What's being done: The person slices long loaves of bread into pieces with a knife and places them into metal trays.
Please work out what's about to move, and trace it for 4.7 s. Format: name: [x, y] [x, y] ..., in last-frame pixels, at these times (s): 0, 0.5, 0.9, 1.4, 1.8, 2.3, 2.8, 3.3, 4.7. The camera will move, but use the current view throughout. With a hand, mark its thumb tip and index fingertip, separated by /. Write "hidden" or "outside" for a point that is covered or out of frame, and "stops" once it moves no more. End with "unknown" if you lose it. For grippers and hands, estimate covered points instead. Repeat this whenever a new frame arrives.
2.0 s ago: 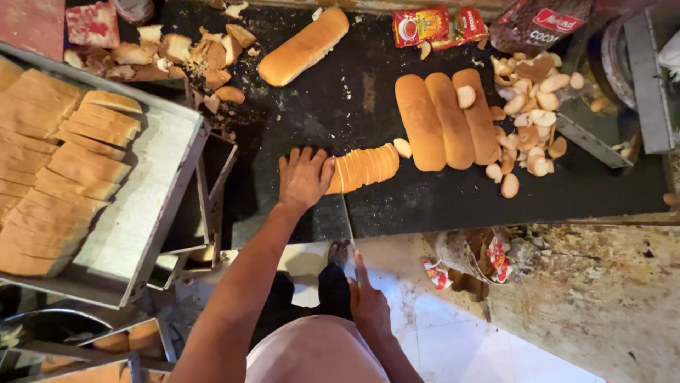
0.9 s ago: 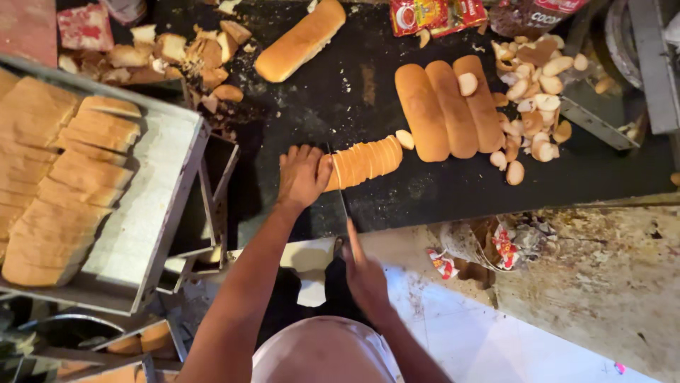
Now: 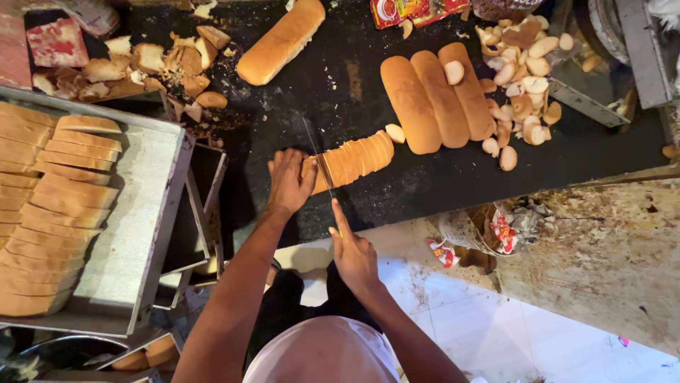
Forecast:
long knife with yellow-green handle: [325, 176] [319, 166] [331, 193] [320, 172] [329, 207] [327, 204] [309, 172] [322, 211] [312, 209]
left hand: [314, 164]/[308, 160] [314, 164]/[306, 164] [316, 168]/[309, 160] [312, 170]/[302, 160] [311, 172]/[302, 161] [308, 173]/[297, 160] [304, 171]/[295, 162] stops
right hand: [332, 231]/[337, 200] [326, 217]/[333, 187] [338, 246]/[345, 216] [326, 228]/[332, 198] [334, 258]/[340, 228] [334, 258]/[340, 229] [318, 227]/[322, 195] [328, 263]/[333, 231] [320, 263]/[325, 233]

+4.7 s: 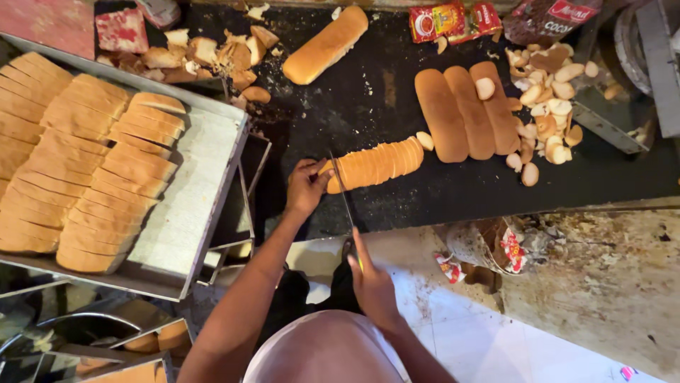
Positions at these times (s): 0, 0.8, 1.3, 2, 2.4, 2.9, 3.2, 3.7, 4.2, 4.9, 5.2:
long knife with yellow-green handle: [346, 205] [333, 176] [334, 174] [333, 185] [328, 176] [336, 173] [329, 174] [330, 185] [327, 175] [335, 187] [402, 103]
round bread end piece: hidden hidden hidden hidden hidden hidden hidden hidden hidden [304, 180] [285, 147]
left hand: [332, 172]/[326, 161] [326, 176]/[323, 165] [326, 177]/[323, 164] [325, 180]/[322, 167] [324, 179]/[323, 167] [321, 181]/[322, 169] [321, 181]/[322, 169] [321, 181]/[323, 172] [320, 183]/[323, 176] [302, 177]/[305, 171] [342, 174]/[318, 139]
right hand: [349, 259]/[357, 230] [334, 233]/[342, 203] [334, 234]/[344, 203] [336, 247]/[345, 218] [328, 232]/[340, 201] [334, 236]/[347, 206] [326, 233]/[337, 203] [325, 246]/[337, 214] [321, 234]/[333, 203] [340, 246]/[355, 213] [411, 156]/[435, 106]

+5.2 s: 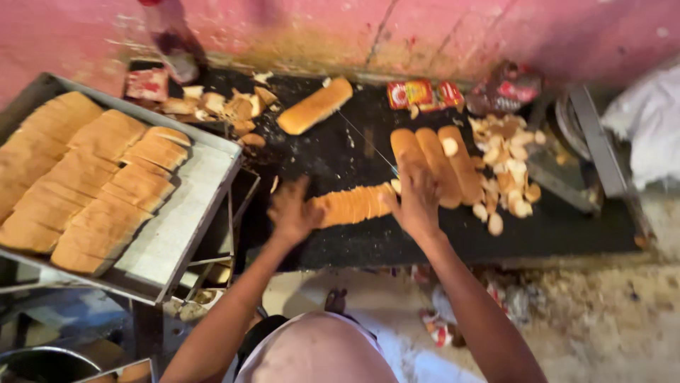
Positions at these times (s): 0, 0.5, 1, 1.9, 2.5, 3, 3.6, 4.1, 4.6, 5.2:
long knife with yellow-green handle: [380, 155] [376, 159] [376, 159] [376, 159] [376, 159] [376, 159] [376, 159] [380, 164] [393, 197] [359, 221]
sliced bread loaf: [354, 205] [339, 182] [122, 229] [317, 275] [510, 310] [532, 240] stops
long golden bread loaf: [316, 105] [316, 105] [316, 105] [316, 105] [316, 105] [316, 105] [316, 105] [303, 119] [295, 229] [299, 220]
metal tray of sliced loaves: [106, 189] [106, 189] [106, 189] [268, 203] [540, 302] [568, 254] stops
round bread end piece: [275, 185] [240, 184] stops
left hand: [322, 211]/[303, 177] [315, 214]/[305, 172] [126, 267]/[64, 254] [315, 247]/[281, 216] [458, 279]/[462, 252] [339, 263]/[340, 240] [311, 138]/[298, 109] [309, 126]/[288, 103] [280, 248]/[284, 204] [333, 235]/[331, 198]
right hand: [382, 197]/[402, 157] [354, 199]/[347, 157] [147, 215]/[113, 181] [386, 255]/[382, 223] [567, 363]/[561, 352] [561, 275]/[535, 258] [382, 192]/[394, 170] [390, 197]/[398, 176] [381, 252]/[395, 235] [360, 271]/[368, 245]

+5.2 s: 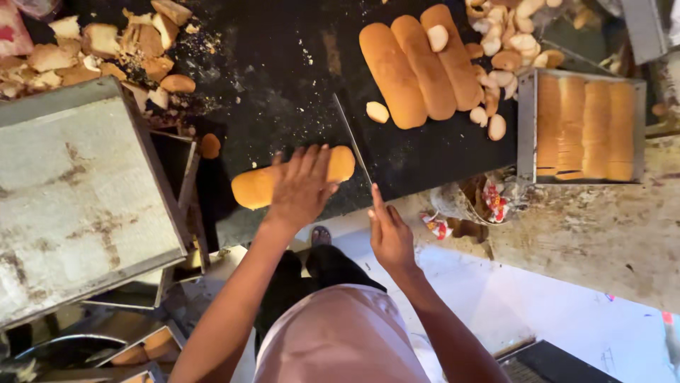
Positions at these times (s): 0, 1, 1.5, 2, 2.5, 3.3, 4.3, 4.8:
long knife with yellow-green handle: [359, 157] [350, 164] [356, 158] [344, 151] [338, 144] [343, 155] [343, 158] [340, 163]
left hand: [335, 185]/[323, 145] [353, 167]/[339, 147] [350, 165]/[334, 149] [348, 162]/[333, 149] [347, 162]/[332, 153] [343, 164]/[329, 154] [337, 164]/[322, 153] [336, 166]/[322, 155]
right hand: [373, 215]/[376, 187] [374, 223]/[377, 196] [378, 226]/[385, 194] [368, 213]/[370, 181] [360, 204]/[363, 173] [362, 219]/[367, 186] [363, 228]/[369, 194] [362, 234]/[366, 201]

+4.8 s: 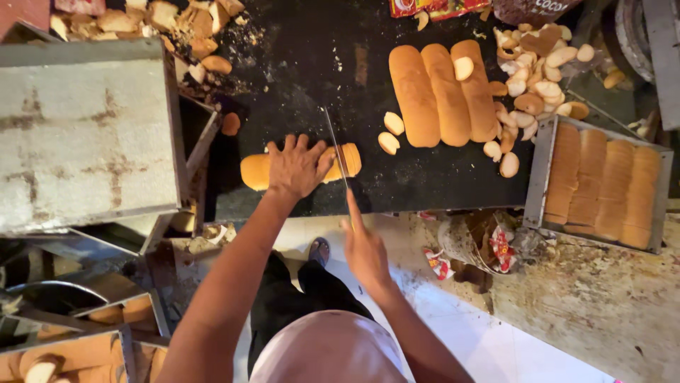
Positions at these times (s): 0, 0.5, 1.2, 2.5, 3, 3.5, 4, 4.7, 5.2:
long knife with yellow-green handle: [341, 163] [344, 203] [333, 160] [357, 152] [358, 161] [362, 154] [349, 146] [354, 195] [346, 149]
long golden bread loaf: [301, 166] [298, 168] [302, 168] [329, 157] stops
left hand: [333, 160]/[323, 149] [329, 156]/[320, 151] [325, 164]/[315, 151] [348, 152]/[336, 137] [346, 152]/[337, 138] [346, 154]/[335, 139] [342, 149]/[333, 140] [340, 147]/[331, 135] [336, 151]/[327, 139]
right hand: [346, 231]/[356, 199] [348, 260]/[357, 229] [335, 223]/[345, 191] [354, 212]/[366, 180] [358, 224]/[369, 193] [360, 217]/[372, 186] [349, 205]/[360, 173] [354, 247]/[364, 217] [342, 206]/[354, 173]

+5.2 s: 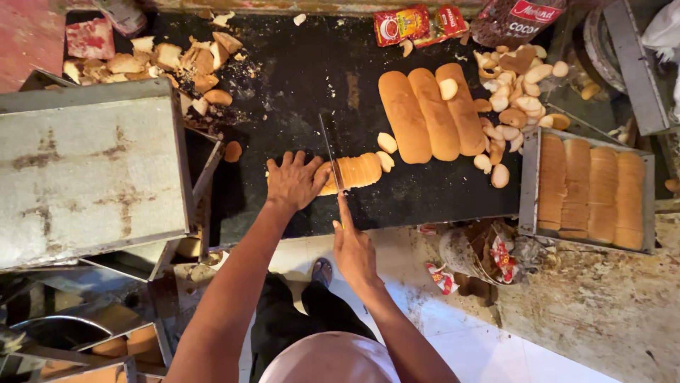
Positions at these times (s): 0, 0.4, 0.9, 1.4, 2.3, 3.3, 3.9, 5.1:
long knife with yellow-green handle: [336, 170] [341, 204] [334, 186] [328, 178] [326, 177] [328, 224] [316, 179] [311, 179]
left hand: [327, 172]/[318, 161] [324, 170]/[315, 161] [321, 174]/[312, 163] [319, 175]/[312, 163] [315, 177]/[309, 165] [313, 173]/[307, 164] [309, 181]/[303, 169] [304, 183]/[300, 170]
right hand: [335, 225]/[345, 193] [345, 265]/[355, 232] [335, 238]/[345, 208] [329, 233]/[338, 203] [327, 235]/[336, 204] [327, 267]/[336, 237] [316, 235]/[325, 204] [310, 238]/[318, 207]

